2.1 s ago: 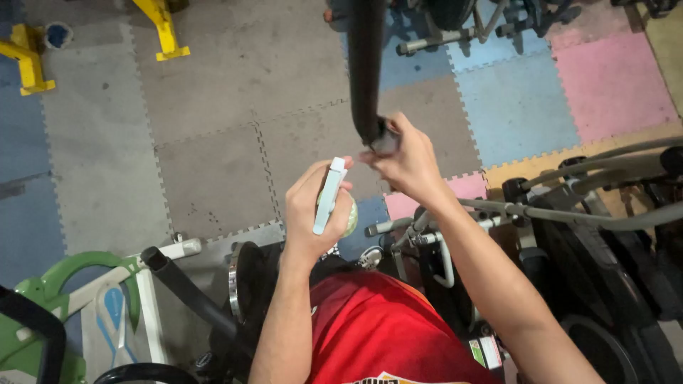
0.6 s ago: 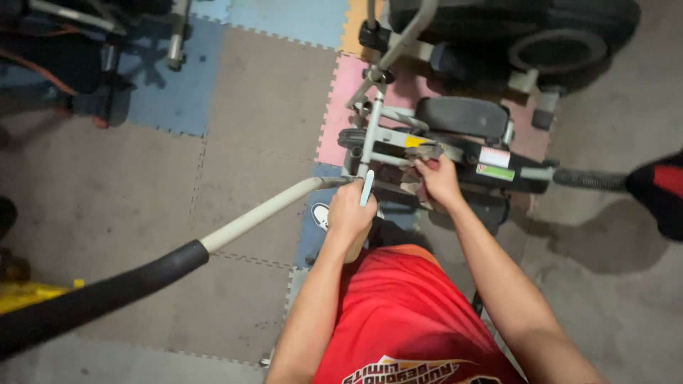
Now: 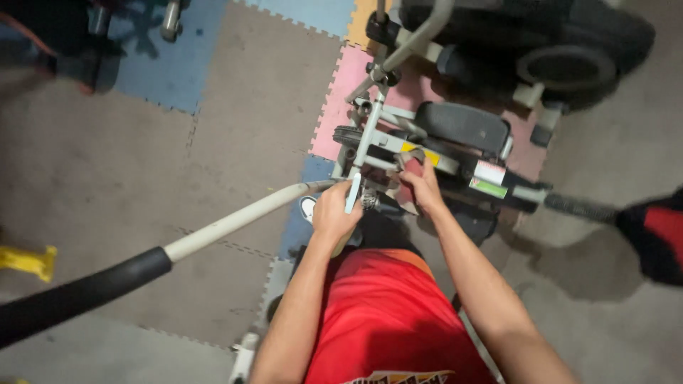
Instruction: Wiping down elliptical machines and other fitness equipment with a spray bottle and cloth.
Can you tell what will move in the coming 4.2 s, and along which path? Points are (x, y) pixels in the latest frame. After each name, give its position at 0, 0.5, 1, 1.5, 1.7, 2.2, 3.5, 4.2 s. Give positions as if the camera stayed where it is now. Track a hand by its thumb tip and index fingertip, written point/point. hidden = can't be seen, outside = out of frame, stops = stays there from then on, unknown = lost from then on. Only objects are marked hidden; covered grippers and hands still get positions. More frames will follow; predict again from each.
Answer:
green spray bottle with pale blue trigger head: (350, 203) (366, 192) (364, 189) (364, 187) (365, 188) (364, 190) (363, 192) (379, 177)
red and grey cloth: (409, 179) (366, 120) (369, 126) (377, 119) (377, 109) (370, 127) (367, 113) (390, 120)
left hand: (355, 198)/(355, 182) (367, 192)/(365, 172) (366, 188)/(357, 169) (368, 186)/(358, 167) (369, 186)/(359, 167) (368, 189)/(358, 170) (367, 189)/(358, 174) (383, 175)/(376, 157)
right hand: (403, 173)/(414, 152) (365, 145)/(355, 121) (379, 131)/(368, 122) (388, 127)/(373, 117) (386, 127)/(373, 112) (378, 145)/(370, 139) (367, 137)/(359, 127) (395, 120)/(393, 105)

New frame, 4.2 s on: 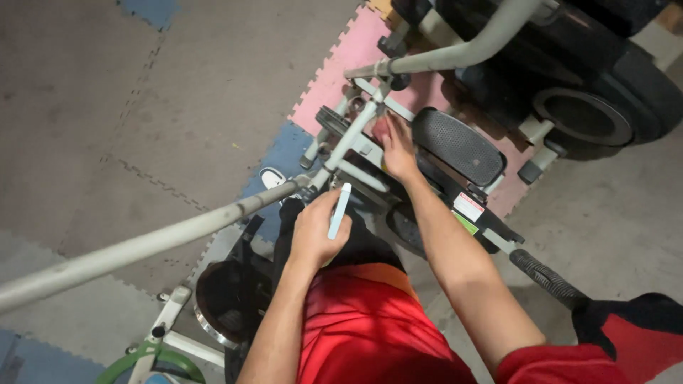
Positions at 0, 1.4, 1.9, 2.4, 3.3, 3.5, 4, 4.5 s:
green spray bottle with pale blue trigger head: (338, 215) (355, 218) (338, 230) (331, 237) (329, 242) (328, 242) (319, 247) (313, 244)
red and grey cloth: (381, 128) (414, 150) (389, 160) (388, 159) (392, 156) (390, 157) (384, 157) (357, 170)
left hand: (344, 216)/(343, 188) (360, 219)/(362, 192) (344, 231)/(345, 204) (338, 235)/(338, 210) (336, 239)/(335, 213) (334, 239)/(334, 214) (325, 243)/(325, 221) (321, 241)/(319, 217)
right hand: (387, 131)/(390, 111) (414, 146)/(414, 145) (393, 195)/(376, 166) (380, 184)/(377, 159) (379, 185)/(380, 160) (374, 186)/(378, 155) (373, 184)/(372, 156) (361, 193)/(353, 169)

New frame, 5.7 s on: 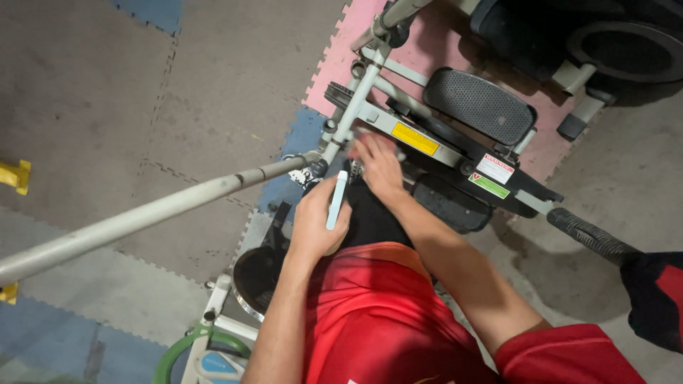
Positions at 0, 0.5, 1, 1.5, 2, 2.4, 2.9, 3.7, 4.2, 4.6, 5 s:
green spray bottle with pale blue trigger head: (336, 205) (333, 213) (335, 214) (322, 215) (255, 244) (211, 229) (90, 189) outside outside outside outside
red and grey cloth: (364, 145) (357, 145) (361, 149) (378, 180) (323, 177) (308, 170) (258, 153) (14, 227) outside outside outside
left hand: (342, 201)/(341, 175) (340, 209)/(339, 187) (343, 211)/(338, 184) (335, 212)/(334, 180) (265, 250)/(284, 224) (215, 244)/(240, 211) (158, 216)/(158, 208) outside outside outside outside
right hand: (370, 159)/(361, 139) (369, 156)/(362, 136) (371, 163)/(362, 142) (382, 175)/(382, 158) (320, 180)/(329, 157) (313, 170)/(327, 147) (266, 152)/(290, 120) (22, 241)/(21, 198) outside outside outside

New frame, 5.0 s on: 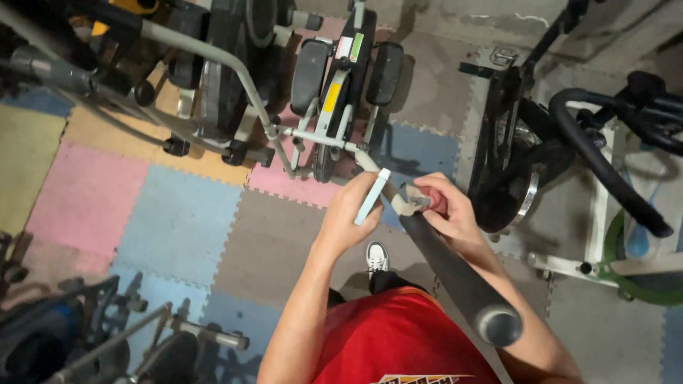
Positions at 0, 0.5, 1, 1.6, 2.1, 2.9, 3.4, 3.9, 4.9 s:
green spray bottle with pale blue trigger head: (370, 198) (256, 194) (242, 159) (275, 111) (260, 95) (278, 86) (305, 104) (319, 124) (284, 150)
red and grey cloth: (419, 199) (369, 211) (325, 177) (340, 152) (335, 145) (357, 149) (370, 149) (382, 161) (363, 177)
small grey elliptical machine with yellow label: (333, 97) (333, 97) (333, 97) (333, 97) (332, 97) (343, 94) (357, 97) (365, 106) (361, 108)
left hand: (378, 207)/(381, 177) (263, 192)/(268, 171) (247, 153)/(243, 132) (283, 112)/(268, 78) (271, 95)/(272, 69) (281, 83)/(285, 66) (310, 101)/(308, 79) (325, 127)/(321, 91) (291, 152)/(294, 132)
right hand: (426, 212)/(417, 189) (376, 202)/(378, 190) (325, 163)/(327, 164) (349, 145)/(343, 147) (349, 140)/(343, 139) (366, 134)/(363, 133) (385, 138)/(380, 135) (395, 152)/(392, 149) (371, 161)/(366, 163)

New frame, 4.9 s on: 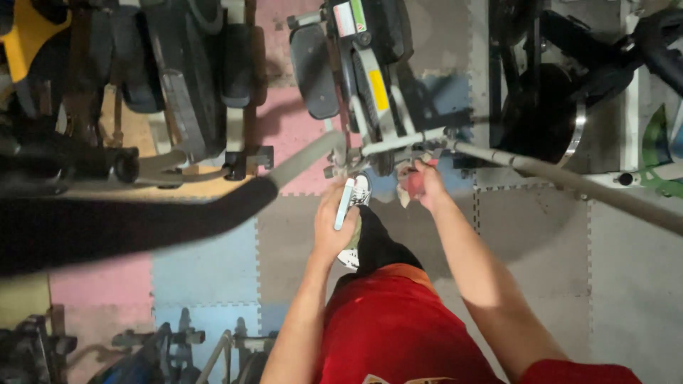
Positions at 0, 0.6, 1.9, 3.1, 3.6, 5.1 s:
green spray bottle with pale blue trigger head: (346, 211) (339, 240) (385, 218) (365, 223) (359, 225) (365, 219)
red and grey cloth: (412, 181) (397, 192) (400, 143) (371, 159) (380, 155) (383, 143)
left hand: (354, 210)/(351, 186) (347, 236)/(344, 216) (388, 222)/(384, 203) (371, 224)/(364, 210) (365, 225)/(355, 209) (370, 220)/(362, 202)
right hand: (417, 160)/(411, 163) (392, 176)/(384, 176) (390, 157)/(403, 130) (381, 167)/(368, 148) (384, 156)/(384, 152) (381, 156)/(368, 143)

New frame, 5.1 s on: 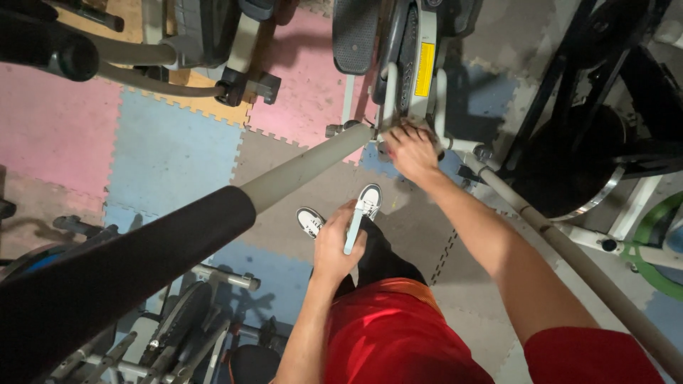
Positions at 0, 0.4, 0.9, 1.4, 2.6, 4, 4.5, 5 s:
green spray bottle with pale blue trigger head: (353, 229) (363, 227) (368, 210) (378, 196) (329, 253) outside (207, 368) (228, 357)
red and grey cloth: (402, 137) (381, 119) (388, 65) (386, 112) (377, 147) (344, 155) (322, 176) (348, 163)
left hand: (358, 233)/(356, 209) (368, 228)/(367, 201) (371, 210)/(372, 186) (384, 196)/(383, 170) (336, 259)/(338, 226) (227, 353)/outside (231, 343)/(124, 295) (252, 339)/(138, 278)
right hand: (395, 150)/(386, 130) (373, 134)/(373, 113) (381, 90)/(379, 70) (379, 121)/(385, 106) (378, 149)/(375, 138) (368, 153)/(371, 120) (326, 184)/(326, 161) (345, 148)/(355, 121)

